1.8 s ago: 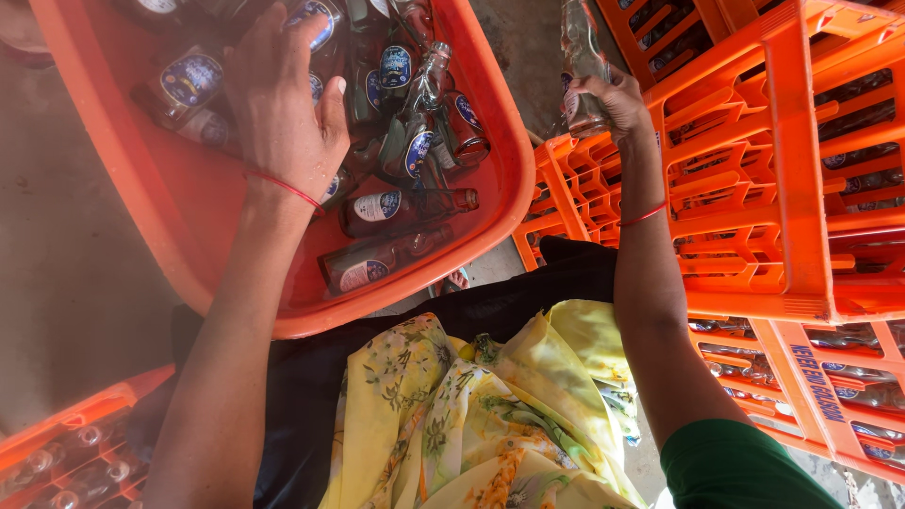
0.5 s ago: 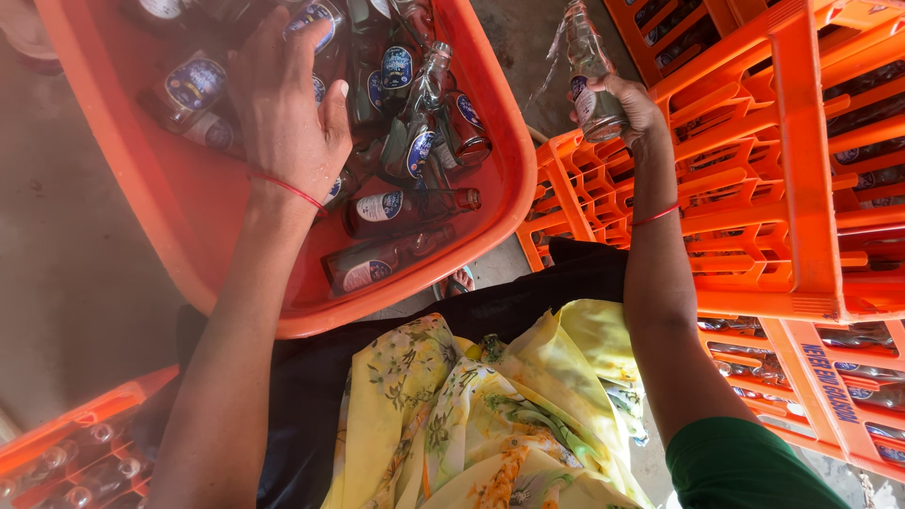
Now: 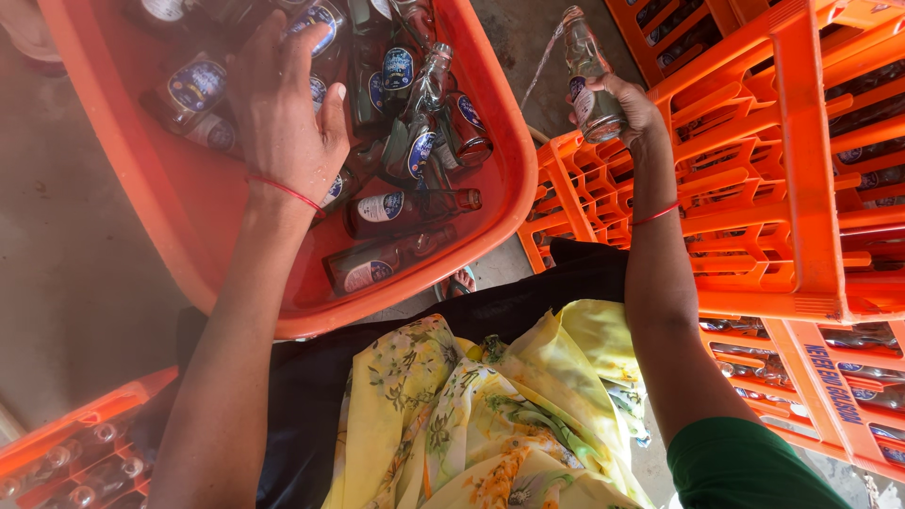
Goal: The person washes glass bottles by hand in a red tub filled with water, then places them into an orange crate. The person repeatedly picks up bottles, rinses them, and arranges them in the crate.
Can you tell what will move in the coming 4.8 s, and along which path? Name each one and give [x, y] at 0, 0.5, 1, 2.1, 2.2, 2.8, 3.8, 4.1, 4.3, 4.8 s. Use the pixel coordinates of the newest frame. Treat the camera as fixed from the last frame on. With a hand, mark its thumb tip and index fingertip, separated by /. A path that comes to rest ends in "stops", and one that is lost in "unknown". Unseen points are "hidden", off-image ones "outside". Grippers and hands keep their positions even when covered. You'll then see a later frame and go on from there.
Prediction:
clear glass soda bottle with blue and white label: [591, 81] [591, 80] [590, 80] [584, 83] [585, 82] [583, 66] [608, 37] outside outside [580, 13]
left hand: [336, 93]/[316, 36] [334, 92]/[314, 36] [333, 91]/[313, 28] [338, 95]/[300, 22] [341, 100]/[308, 28] [362, 199]/[348, 169] [388, 206]/[383, 181] [387, 201]/[396, 180] [382, 203]/[400, 182] [380, 199]/[393, 169]
right hand: [593, 84]/[582, 78] [593, 81]/[583, 76] [592, 78]/[582, 74] [587, 74]/[579, 74] [587, 73]/[578, 73] [603, 37]/[569, 43] [641, 29]/outside outside outside [608, 54]/outside

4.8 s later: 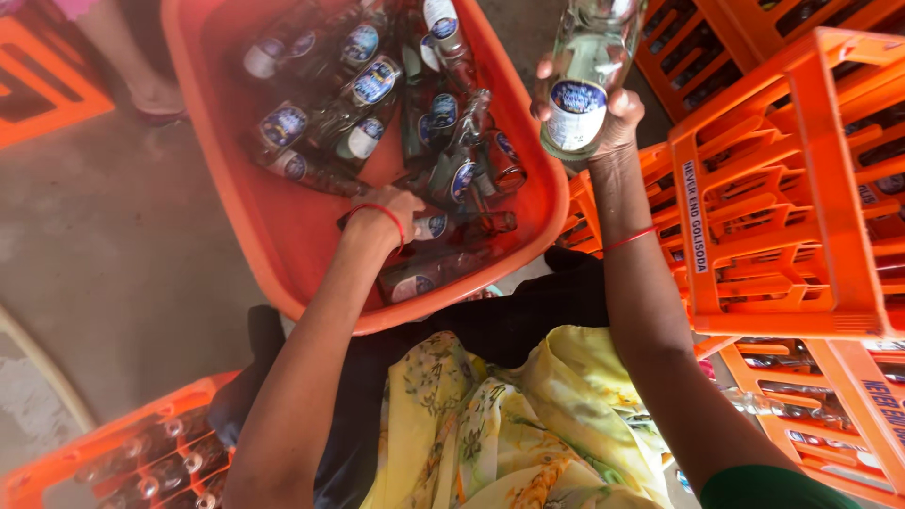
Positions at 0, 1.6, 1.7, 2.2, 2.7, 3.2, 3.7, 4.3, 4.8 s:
clear glass soda bottle with blue and white label: [590, 68] [507, 112] [492, 106] [410, 84] [398, 86] [461, 108] [477, 92] [505, 76] [531, 95]
left hand: [411, 233]/[423, 206] [448, 191]/[444, 118] [467, 173]/[447, 91] [442, 160]/[386, 86] [403, 169]/[352, 91] [434, 160]/[370, 75] [410, 234]/[407, 195] [421, 241]/[406, 216] [411, 242]/[398, 219]
right hand: [617, 101]/[566, 49] [536, 74]/[517, 69] [516, 78]/[520, 64] [446, 83]/[432, 67] [395, 122]/[393, 36] [518, 59]/[491, 66] [532, 58]/[491, 67] [554, 73]/[515, 50] [567, 101]/[544, 66]

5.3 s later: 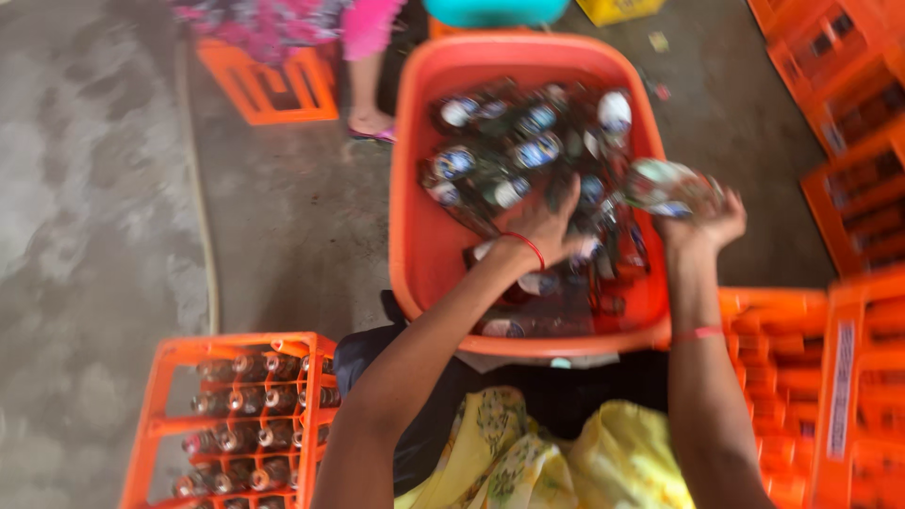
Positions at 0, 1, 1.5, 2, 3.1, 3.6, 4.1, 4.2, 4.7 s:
clear glass soda bottle with blue and white label: [676, 191] [620, 175] [614, 170] [611, 176] [566, 172] [506, 243] [477, 225] [472, 234] [459, 246]
left hand: [579, 246]/[569, 182] [550, 172]/[557, 170] [536, 157]/[540, 155] [515, 119]/[527, 114] [495, 173]/[499, 168] [502, 286]/[499, 238] [483, 265]/[454, 216] [482, 266]/[467, 234] [462, 268]/[455, 241]
right hand: [736, 192]/[717, 179] [615, 210]/[648, 124] [623, 201]/[655, 100] [614, 222]/[642, 122] [575, 191]/[582, 118] [515, 219]/[515, 206] [470, 219]/[475, 217] [470, 221]/[480, 232] [481, 245]/[474, 227]

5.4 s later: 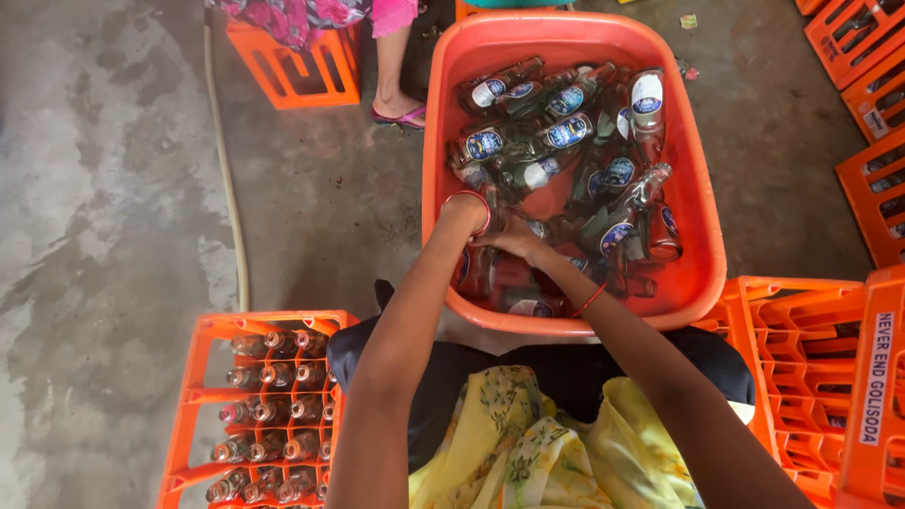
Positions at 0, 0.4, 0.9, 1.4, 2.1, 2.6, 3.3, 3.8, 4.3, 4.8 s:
clear glass soda bottle with blue and white label: [481, 254] [481, 252] [470, 248] [468, 251] [466, 245] [555, 140] [575, 135] [670, 130] [710, 136] [744, 148]
left hand: [495, 238]/[483, 213] [504, 219]/[491, 196] [461, 199]/[441, 181] [463, 201]/[442, 182] [451, 187]/[443, 175] [465, 189]/[456, 172] [492, 183]/[519, 141] [581, 142]/[583, 113] [565, 100]/[567, 83] [557, 93]/[555, 80]
right hand: [472, 245]/[481, 222] [458, 251]/[472, 237] [453, 252]/[478, 227] [450, 252]/[476, 202] [456, 244]/[468, 203] [543, 150]/[594, 104] [591, 124]/[608, 98] [719, 95]/[709, 86] [746, 103]/[813, 82] [795, 108]/[766, 96]

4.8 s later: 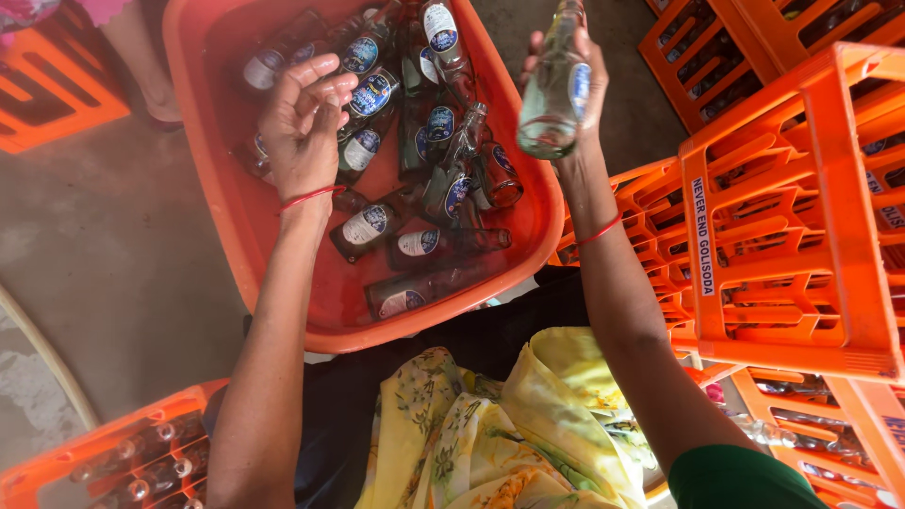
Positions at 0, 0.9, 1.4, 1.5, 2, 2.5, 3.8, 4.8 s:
clear glass soda bottle with blue and white label: [556, 85] [613, 91] [612, 87] [611, 87] [606, 88] [480, 116] [422, 131] [356, 232]
left hand: [335, 83]/[329, 65] [323, 90]/[322, 71] [325, 89]/[320, 71] [324, 88]/[318, 72] [319, 94]/[315, 72] [378, 149]/[382, 146] [313, 120]/[364, 123] [349, 261]/[338, 251]
right hand: [587, 34]/[559, 24] [632, 53]/[598, 39] [623, 77]/[590, 60] [628, 78]/[591, 62] [612, 83]/[588, 67] [531, 66]/[502, 65] [435, 154]/[395, 88] [343, 229]/[343, 200]

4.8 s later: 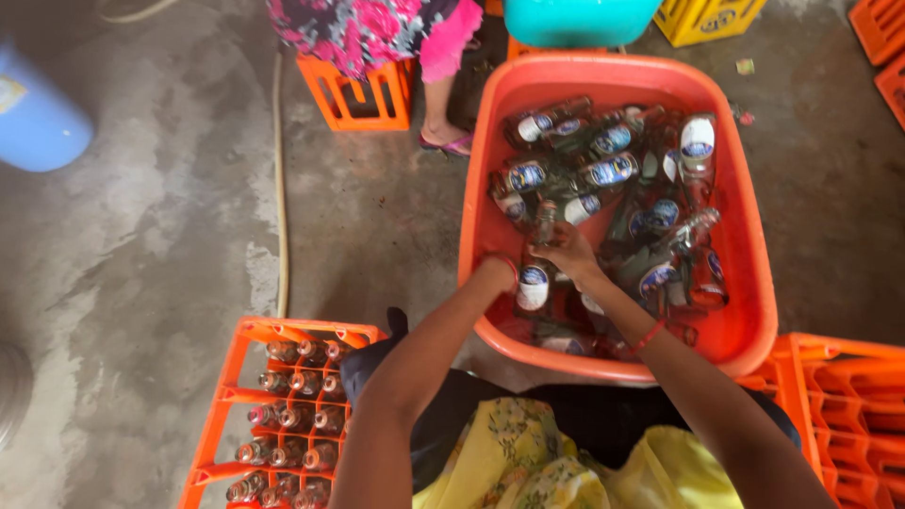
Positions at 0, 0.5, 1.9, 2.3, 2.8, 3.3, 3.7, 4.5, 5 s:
clear glass soda bottle with blue and white label: [537, 262] [516, 291] [504, 297] [497, 293] [504, 296] [501, 300] [501, 292] [504, 286] [617, 183]
left hand: [518, 283]/[513, 272] [525, 262]/[525, 247] [530, 201]/[527, 193] [514, 213]/[519, 208] [523, 222]/[528, 217] [508, 223]/[509, 217] [521, 219]/[510, 201] [522, 230]/[505, 210] [542, 238]/[550, 217]
right hand: [533, 251]/[543, 231] [518, 273]/[539, 244] [499, 297]/[499, 285] [489, 291]/[507, 267] [484, 295]/[518, 277] [485, 293]/[513, 273] [485, 289]/[502, 266] [487, 290]/[503, 232] [595, 227]/[624, 184]

